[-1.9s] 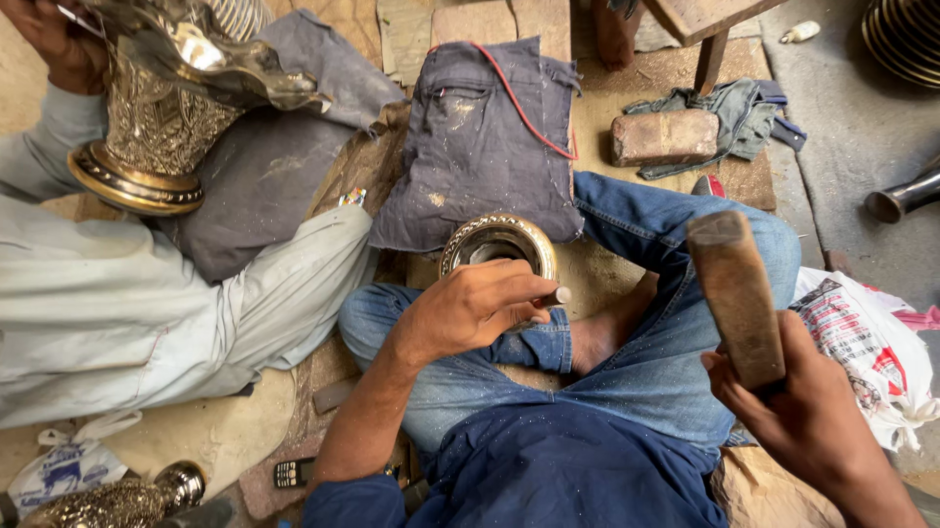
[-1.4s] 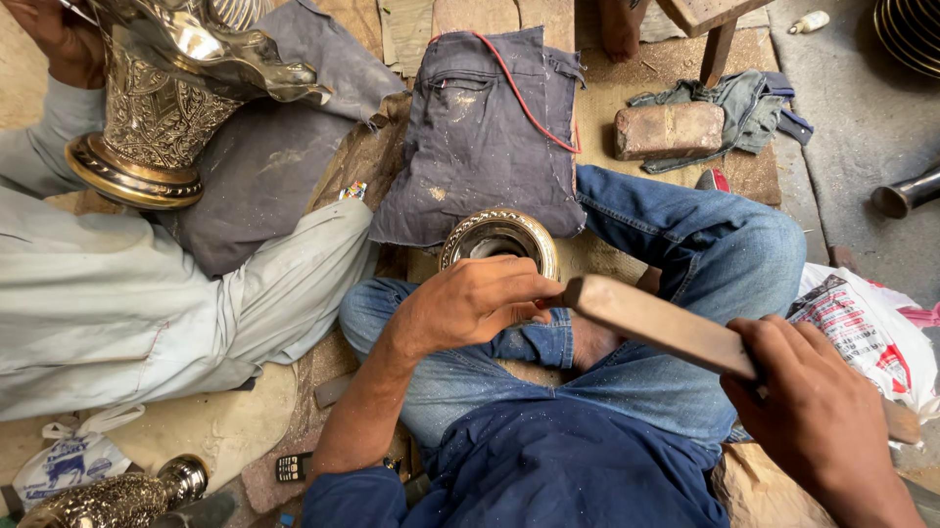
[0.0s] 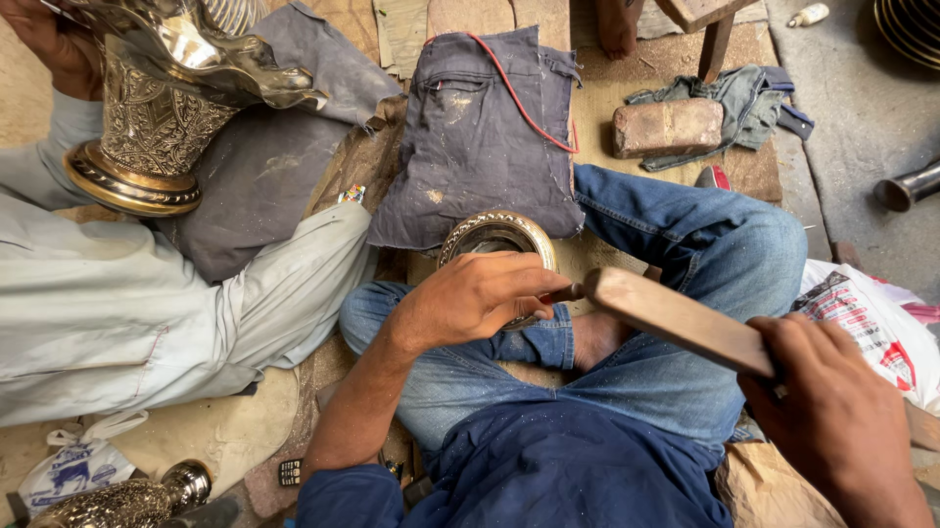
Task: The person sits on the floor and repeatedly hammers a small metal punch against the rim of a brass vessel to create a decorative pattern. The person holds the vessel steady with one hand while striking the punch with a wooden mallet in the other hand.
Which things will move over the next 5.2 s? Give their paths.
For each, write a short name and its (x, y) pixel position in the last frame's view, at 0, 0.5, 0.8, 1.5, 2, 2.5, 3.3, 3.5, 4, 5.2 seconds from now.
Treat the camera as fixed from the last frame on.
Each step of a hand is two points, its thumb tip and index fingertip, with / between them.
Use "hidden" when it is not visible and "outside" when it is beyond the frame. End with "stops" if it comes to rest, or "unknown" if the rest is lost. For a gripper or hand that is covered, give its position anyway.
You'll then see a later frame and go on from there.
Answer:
wooden mallet stick: (734, 346) (762, 280) (719, 300) (737, 334) (736, 332) (731, 336) (844, 348) (719, 286) (716, 304) (757, 321)
small metal punch with red band: (561, 295) (551, 272) (559, 297) (563, 303) (571, 306) (571, 304) (576, 288) (571, 288) (561, 307) (567, 314)
left hand: (541, 311)/(565, 279) (544, 297)/(557, 264) (545, 319)/(565, 289) (548, 323)/(568, 291) (543, 321)/(576, 295) (541, 319)/(577, 291) (554, 302)/(577, 276) (546, 304)/(572, 276) (542, 324)/(570, 294) (542, 329)/(574, 308)
right hand: (746, 372)/(761, 330) (735, 343)/(771, 312) (743, 356)/(766, 310) (736, 380)/(756, 327) (745, 382)/(760, 325) (752, 386)/(767, 331) (766, 349)/(807, 320) (738, 340)/(760, 303) (744, 357)/(759, 315) (743, 356)/(766, 318)

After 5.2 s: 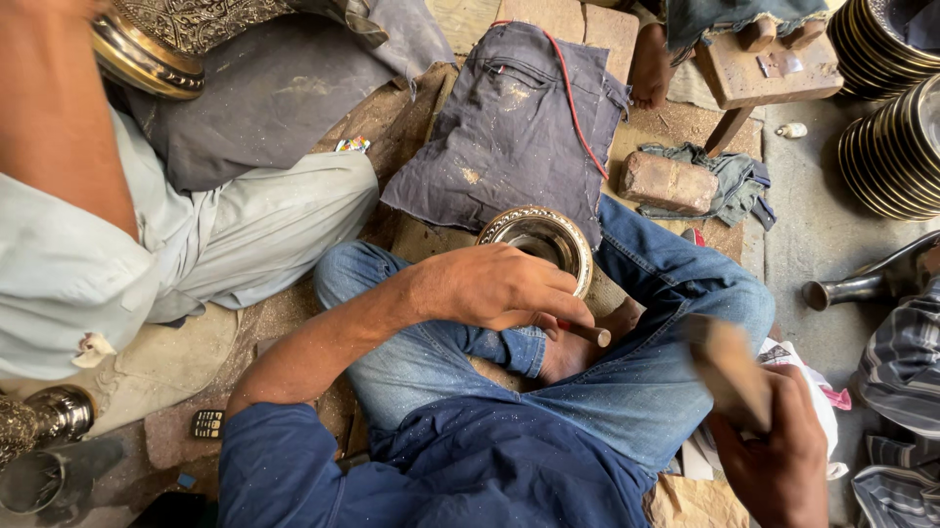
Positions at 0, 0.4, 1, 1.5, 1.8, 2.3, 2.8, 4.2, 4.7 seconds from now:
wooden mallet stick: (731, 377) (745, 379) (725, 386) (809, 391) (678, 351) (630, 323) (635, 254) (784, 355) (760, 360)
small metal punch with red band: (583, 330) (585, 331) (589, 334) (596, 319) (588, 320) (471, 204) (485, 255) (587, 310) (592, 327)
left hand: (552, 337)/(593, 326) (554, 339)/(595, 329) (556, 332)/(598, 325) (564, 336)/(603, 310) (563, 331)/(602, 313) (486, 217)/(490, 201) (501, 264)/(498, 251) (566, 332)/(598, 301) (568, 339)/(602, 318)
right hand: (710, 404)/(741, 376) (717, 405)/(752, 377) (705, 417)/(738, 380) (723, 403)/(756, 376) (687, 388)/(705, 365) (590, 341)/(595, 296) (602, 264)/(599, 246) (690, 372)/(698, 360) (703, 388)/(727, 367)

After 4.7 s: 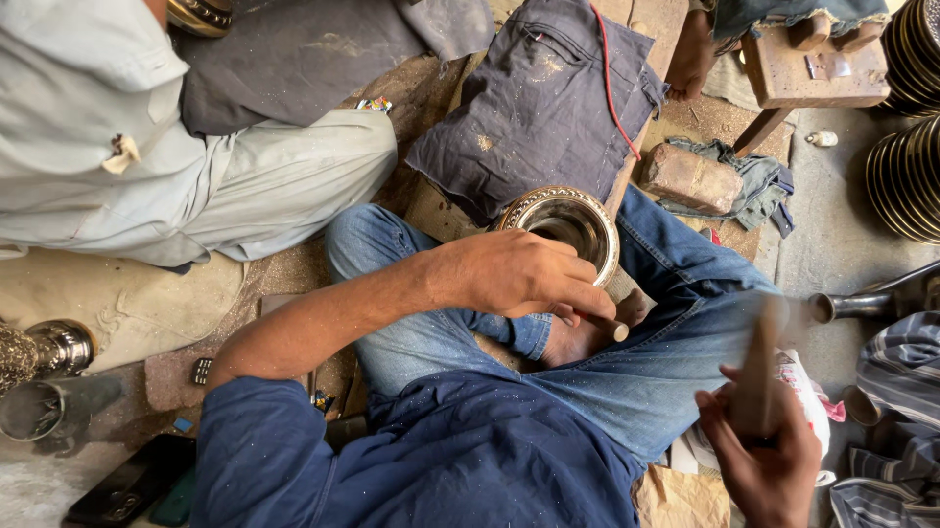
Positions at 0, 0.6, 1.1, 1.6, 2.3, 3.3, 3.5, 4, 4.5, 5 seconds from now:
wooden mallet stick: (759, 374) (753, 402) (712, 386) (724, 401) (818, 421) (707, 377) (702, 380) (723, 399) (699, 388) (687, 376)
right hand: (699, 395)/(725, 378) (697, 420)/(721, 401) (703, 423)/(741, 396) (706, 443)/(746, 401) (717, 411)/(737, 404) (692, 419)/(744, 386) (688, 427)/(733, 385) (689, 429)/(739, 385) (690, 435)/(734, 382) (698, 430)/(731, 387)

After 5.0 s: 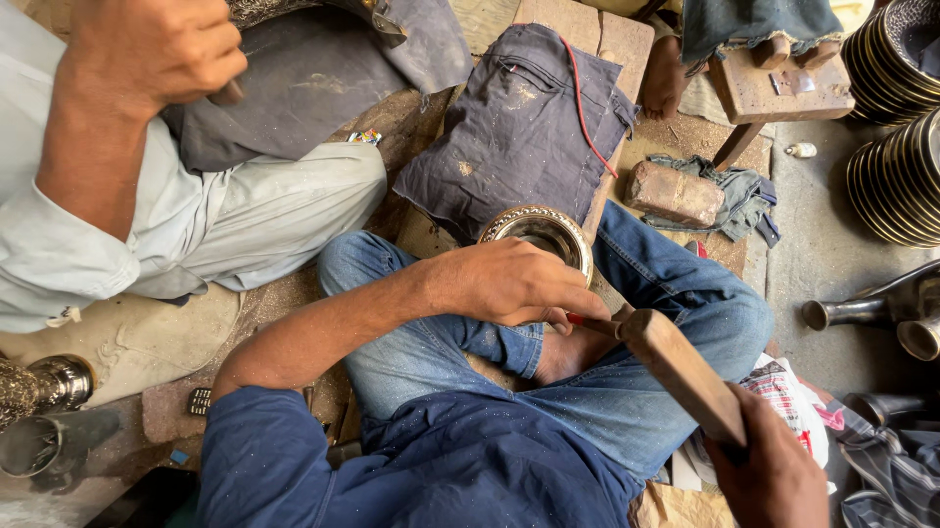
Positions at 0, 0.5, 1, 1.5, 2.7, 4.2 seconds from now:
wooden mallet stick: (690, 381) (728, 359) (838, 396) (760, 378) (709, 381) (683, 360)
left hand: (562, 337)/(602, 317) (574, 313)/(607, 290) (570, 319)/(603, 294) (569, 328)/(607, 307) (562, 326)/(610, 310) (581, 330)/(604, 298)
right hand: (705, 436)/(734, 391) (705, 412)/(750, 382) (736, 416)/(757, 384) (697, 422)/(722, 399) (693, 430)/(727, 407) (694, 416)/(722, 389)

